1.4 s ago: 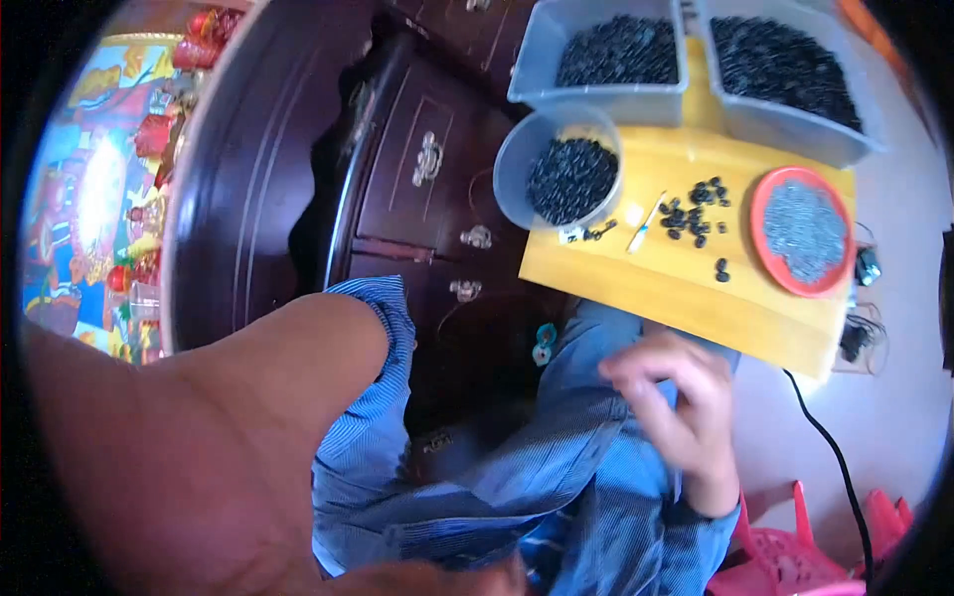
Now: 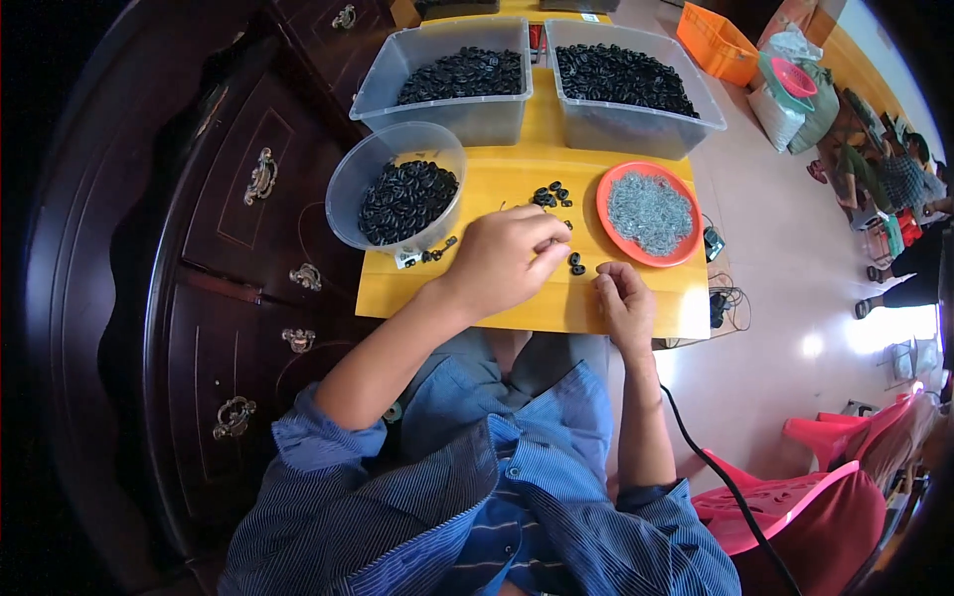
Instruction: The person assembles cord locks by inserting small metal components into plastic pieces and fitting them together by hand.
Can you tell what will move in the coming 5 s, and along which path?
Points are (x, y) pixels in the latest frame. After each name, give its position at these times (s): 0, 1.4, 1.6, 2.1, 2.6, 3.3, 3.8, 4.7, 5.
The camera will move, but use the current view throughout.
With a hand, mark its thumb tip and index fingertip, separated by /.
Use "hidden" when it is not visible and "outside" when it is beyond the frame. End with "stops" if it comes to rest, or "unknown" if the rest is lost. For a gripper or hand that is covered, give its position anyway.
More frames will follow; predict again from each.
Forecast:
left hand: (559, 247)/(560, 241) (604, 211)/(604, 215) (603, 213)/(602, 214) (619, 207)/(617, 210) (597, 238)/(604, 219) (558, 270)/(561, 245) (539, 268)/(537, 251) (515, 269)/(510, 252) (514, 266)/(509, 255)
right hand: (601, 278)/(602, 273) (595, 274)/(596, 268) (594, 274)/(595, 269) (596, 271)/(597, 266) (613, 260)/(604, 260) (572, 274)/(568, 279) (612, 235)/(616, 237) (560, 216)/(573, 213) (565, 210)/(576, 214)

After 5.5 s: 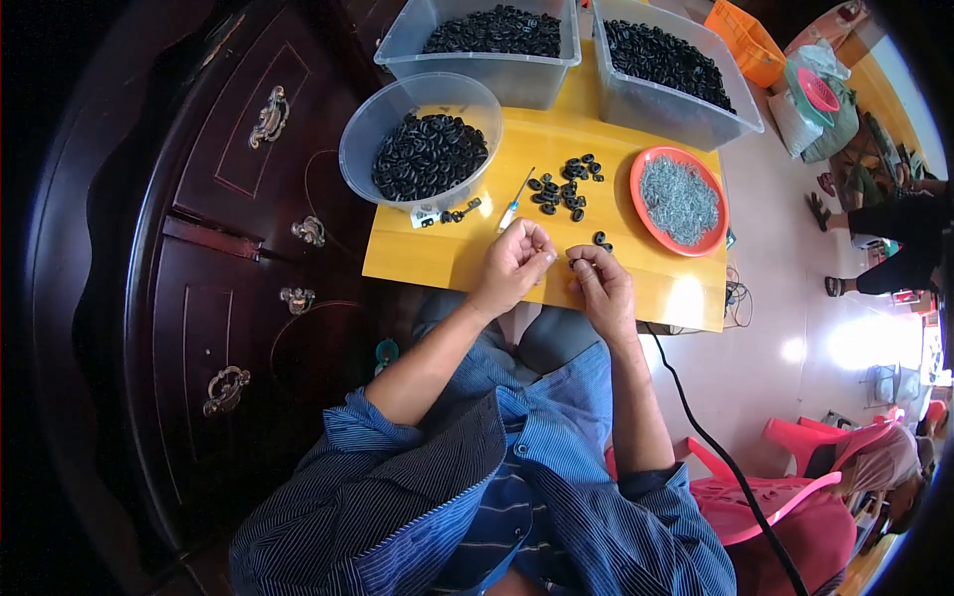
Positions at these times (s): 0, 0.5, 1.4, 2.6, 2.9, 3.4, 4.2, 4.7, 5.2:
black plastic cord lock piece: (574, 265) (567, 267) (567, 266) (627, 258) (612, 257) (603, 258) (593, 260) stops
black oval cord lock shell: (605, 247) (605, 247) (605, 247) (583, 244) (577, 241) (567, 236) (581, 252) (582, 256) (588, 261)
right hand: (578, 264)/(571, 257) (573, 267)/(572, 266) (570, 266)/(570, 266) (632, 257)/(633, 252) (619, 254)/(618, 249) (610, 255)/(608, 250) (599, 258)/(597, 255) (596, 257)/(594, 256) (596, 258)/(589, 264)

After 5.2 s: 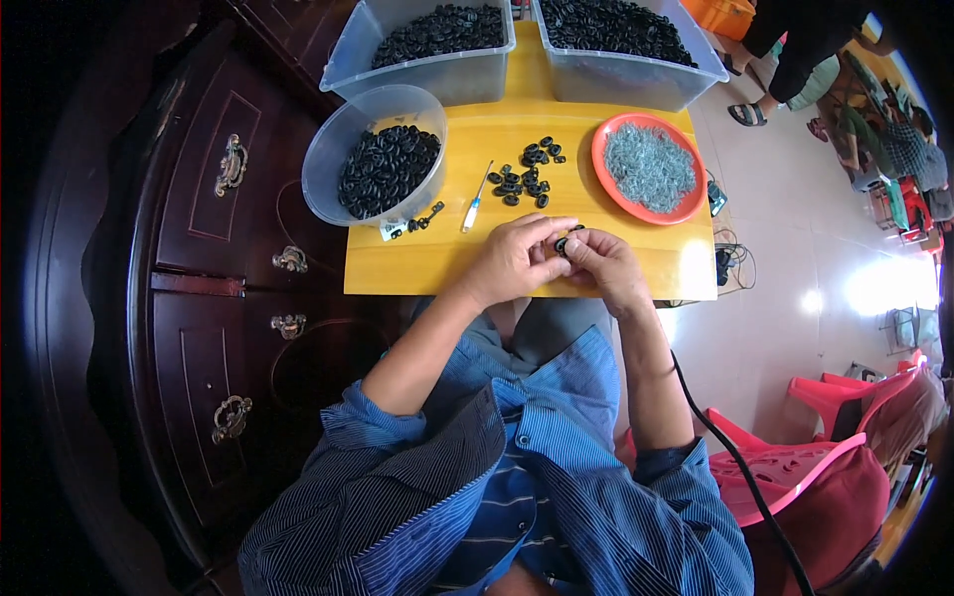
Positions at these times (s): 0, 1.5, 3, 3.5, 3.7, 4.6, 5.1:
left hand: (567, 265)/(574, 230) (556, 249)/(558, 240) (545, 192)/(540, 183) (532, 192)/(533, 186) (534, 195)/(532, 196) (541, 197)/(538, 193) (543, 198)/(534, 189)
right hand: (570, 241)/(564, 248) (564, 244)/(558, 255) (577, 227)/(588, 217) stops

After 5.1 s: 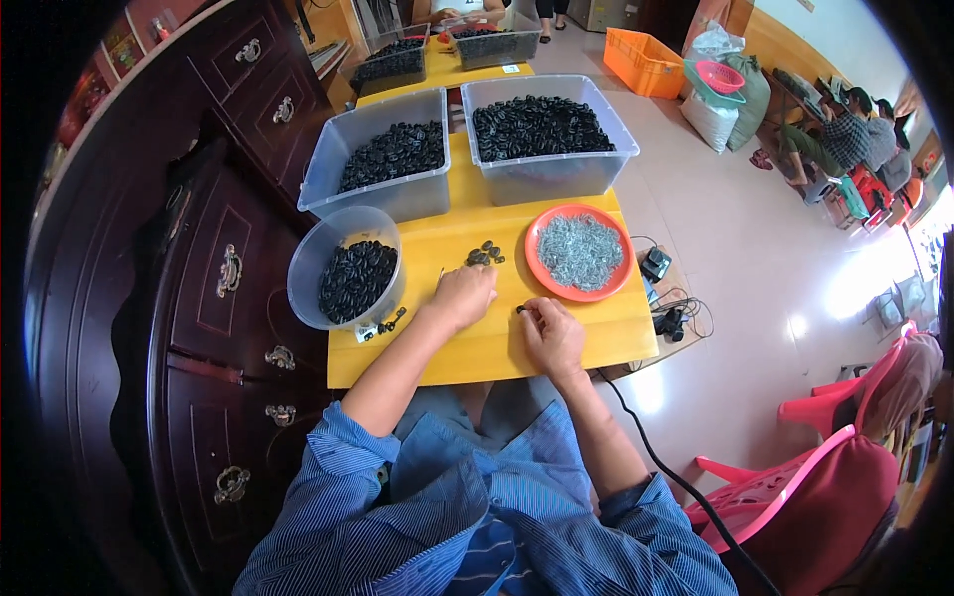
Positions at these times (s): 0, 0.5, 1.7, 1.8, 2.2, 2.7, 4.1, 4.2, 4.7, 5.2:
left hand: (494, 294)/(485, 286) (526, 288)/(522, 290) (581, 305)/(577, 294) (582, 306)/(578, 294) (583, 310)/(583, 290) (578, 311)/(576, 297) (540, 307)/(541, 308) (534, 310)/(534, 312) (504, 312)/(502, 320) (489, 318)/(494, 328)
right hand: (527, 313)/(532, 308) (535, 310)/(537, 302) (608, 312)/(608, 301) (608, 312)/(608, 301) (612, 313)/(610, 303) (611, 312)/(609, 302) (557, 313)/(548, 315) (549, 317)/(541, 321) (528, 321)/(529, 323) (576, 288)/(579, 288)

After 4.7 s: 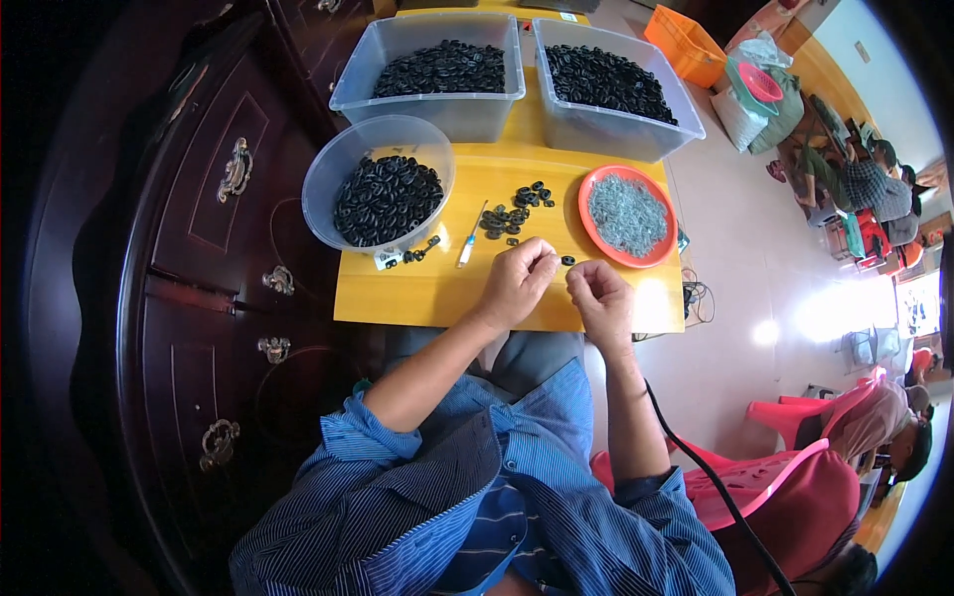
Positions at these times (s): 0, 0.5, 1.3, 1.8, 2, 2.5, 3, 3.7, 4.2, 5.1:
black oval cord lock shell: (568, 261) (568, 261) (568, 261) (568, 261) (568, 261) (568, 261) (568, 261) (568, 261) (568, 261) (549, 285)
black plastic cord lock piece: hidden hidden (549, 281) (547, 281) (548, 281) (548, 281) (548, 280) (548, 282) (600, 289) (583, 277)
left hand: (557, 260)/(551, 267) (541, 263)/(542, 274) (538, 274)/(540, 281) (537, 273)/(539, 280) (537, 274)/(539, 281) (537, 275)/(537, 281) (536, 275)/(537, 282) (541, 278)/(539, 283) (559, 270)/(559, 251) (548, 287)/(551, 279)
right hand: (575, 273)/(576, 275) (622, 249)/(624, 250) (554, 282)/(554, 270) (550, 283)/(553, 272) unknown

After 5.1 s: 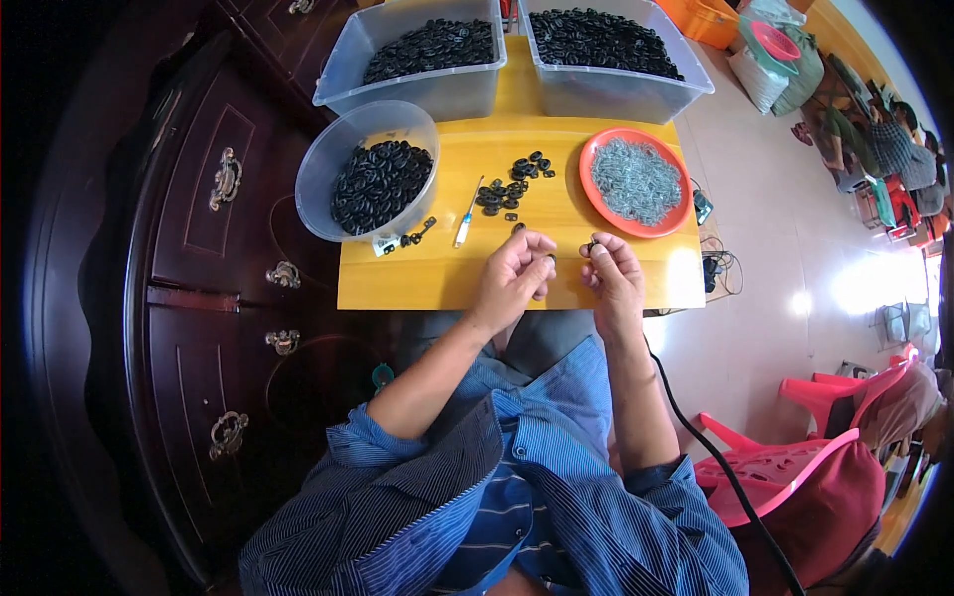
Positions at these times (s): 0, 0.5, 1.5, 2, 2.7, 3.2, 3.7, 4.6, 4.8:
black oval cord lock shell: (550, 259) (534, 258) (503, 257) (510, 263) (512, 269) stops
black plastic cord lock piece: (589, 249) (568, 239) (531, 265) (522, 268) stops
left hand: (550, 262)/(553, 253) (573, 308)/(571, 296) (503, 261)/(512, 256) (510, 269)/(514, 257) (514, 279)/(514, 261) (514, 285)/(522, 266) (523, 280)/(518, 248) (524, 281)/(520, 259) (521, 280)/(518, 259)
right hand: (599, 248)/(596, 239) (574, 241)/(570, 234) (537, 264)/(535, 257) (527, 268)/(526, 264) (526, 272)/(523, 268) (528, 275)/(525, 273) (532, 262)/(523, 269) stops

